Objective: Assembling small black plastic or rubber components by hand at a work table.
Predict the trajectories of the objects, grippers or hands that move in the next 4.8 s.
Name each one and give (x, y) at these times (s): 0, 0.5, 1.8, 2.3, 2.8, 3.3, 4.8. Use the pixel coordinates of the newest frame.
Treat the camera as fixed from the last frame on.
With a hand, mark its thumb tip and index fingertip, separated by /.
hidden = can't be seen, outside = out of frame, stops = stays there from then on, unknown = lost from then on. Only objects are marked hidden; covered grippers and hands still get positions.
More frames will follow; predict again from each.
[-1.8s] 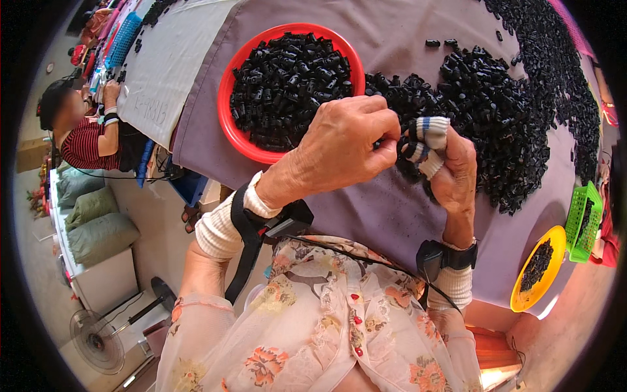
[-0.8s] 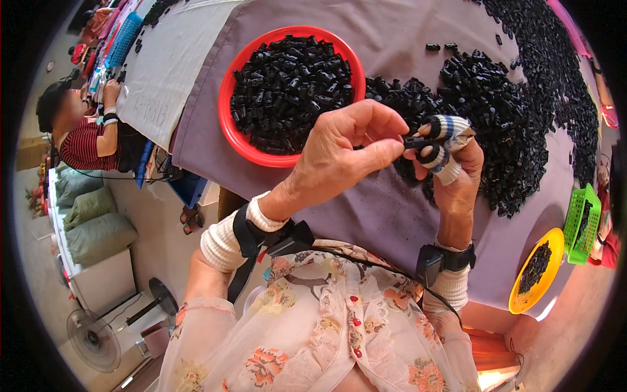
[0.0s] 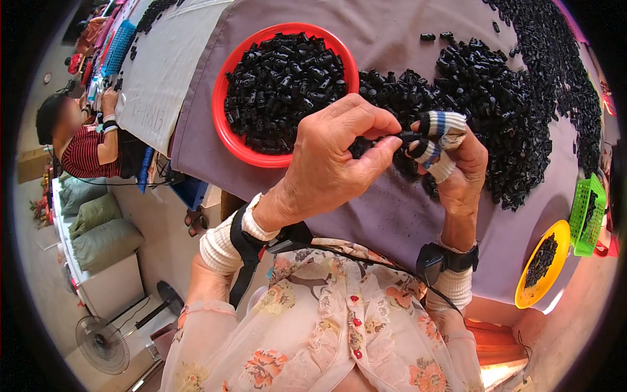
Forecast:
small black plastic component: (407, 137) (398, 135) (401, 155) (414, 148) (409, 153) (393, 138) (400, 138)
left hand: (387, 141)/(388, 129) (380, 134)/(383, 129) (381, 156)/(385, 154) (388, 134)/(392, 132) (396, 146)/(409, 133) (379, 132)/(391, 119) (379, 136)/(396, 128)
right hand: (417, 149)/(421, 122) (411, 151)/(412, 124) (412, 158)/(403, 141) (424, 149)/(417, 133) (418, 153)/(415, 127) (412, 141)/(413, 113) (390, 167)/(403, 143)

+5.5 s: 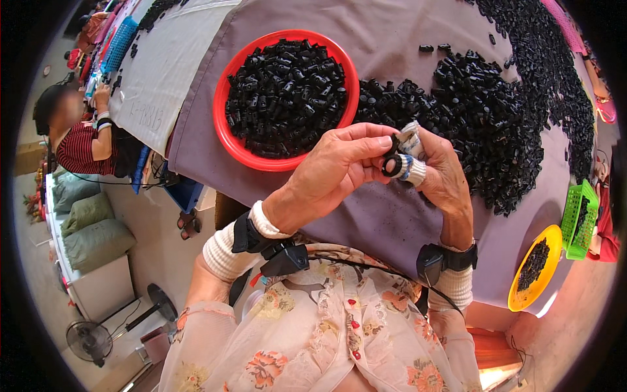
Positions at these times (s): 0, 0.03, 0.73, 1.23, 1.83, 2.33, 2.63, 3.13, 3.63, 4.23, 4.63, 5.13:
right hand: (384, 163)/(397, 154) (383, 163)/(397, 154) (388, 156)/(394, 147) (386, 164)/(393, 147) (394, 162)/(394, 151) (394, 158)/(396, 150) (394, 156)/(395, 152) (395, 158)/(397, 156) (393, 158)/(393, 155) (389, 164)/(386, 156) (391, 168)/(386, 158) (390, 169)/(394, 159)

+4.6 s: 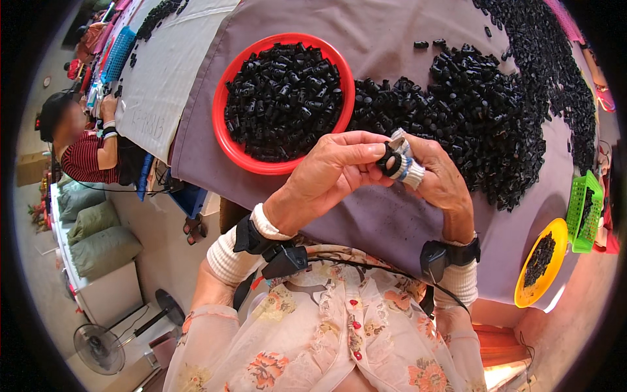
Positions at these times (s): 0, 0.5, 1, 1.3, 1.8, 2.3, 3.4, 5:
right hand: (389, 167)/(384, 157) (387, 168)/(392, 158) (385, 167)/(388, 151) (381, 166)/(387, 154) (381, 167)/(393, 152) (385, 170)/(397, 153) (379, 172)/(397, 155) (406, 169)/(396, 140)

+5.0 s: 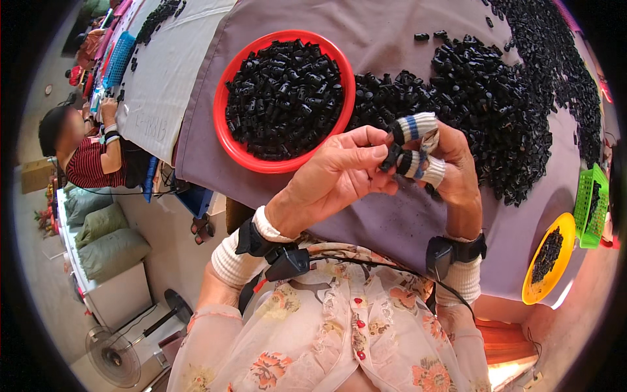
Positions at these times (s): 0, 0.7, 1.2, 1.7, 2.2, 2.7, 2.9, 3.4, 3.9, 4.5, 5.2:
left hand: (378, 145)/(387, 137) (378, 147)/(386, 138) (377, 151)/(382, 141) (374, 152)/(380, 146) (371, 149)/(372, 145) (369, 144)/(369, 144) (368, 139)/(370, 141) (382, 139)/(397, 130) (381, 144)/(396, 136) (382, 144)/(398, 129) (370, 134)/(392, 126)
right hand: (408, 164)/(397, 135) (403, 157)/(402, 134) (407, 165)/(406, 138) (405, 170)/(402, 143) (396, 165)/(396, 142) (392, 160)/(395, 139) (396, 158)/(397, 134) (411, 154)/(407, 130) (408, 148)/(409, 128) (392, 167)/(402, 147) (398, 160)/(405, 149)

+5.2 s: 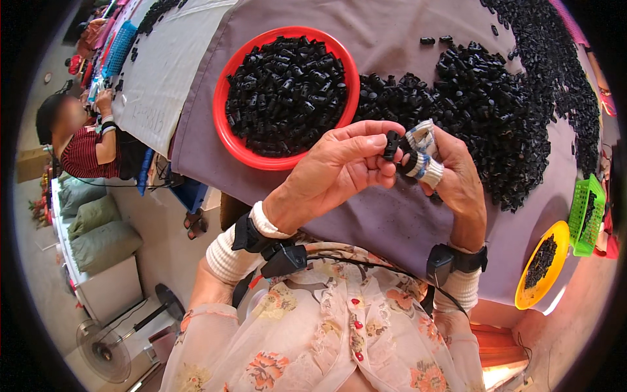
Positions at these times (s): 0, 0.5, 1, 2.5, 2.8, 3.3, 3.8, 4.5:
right hand: (402, 161)/(407, 151) (401, 167)/(406, 151) (397, 165)/(398, 150) (393, 162)/(406, 151) (392, 170)/(406, 155) stops

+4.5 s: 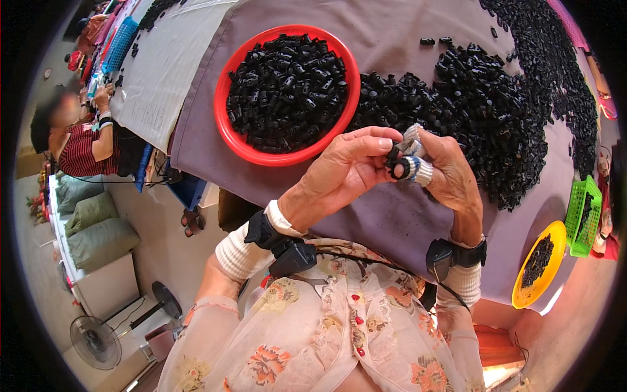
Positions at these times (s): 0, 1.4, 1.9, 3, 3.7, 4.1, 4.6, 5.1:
left hand: (382, 137)/(397, 133) (383, 140)/(395, 136) (381, 141)/(396, 136) (378, 137)/(396, 130) (374, 131)/(391, 123) (376, 135)/(392, 125) (384, 137)/(393, 125) (377, 139)/(384, 132)
right hand: (390, 171)/(406, 155) (390, 168)/(402, 154) (389, 166)/(403, 155) (389, 164)/(397, 152) (387, 162)/(406, 152) (406, 149)/(409, 130) (404, 161)/(397, 136) (411, 159)/(407, 137)

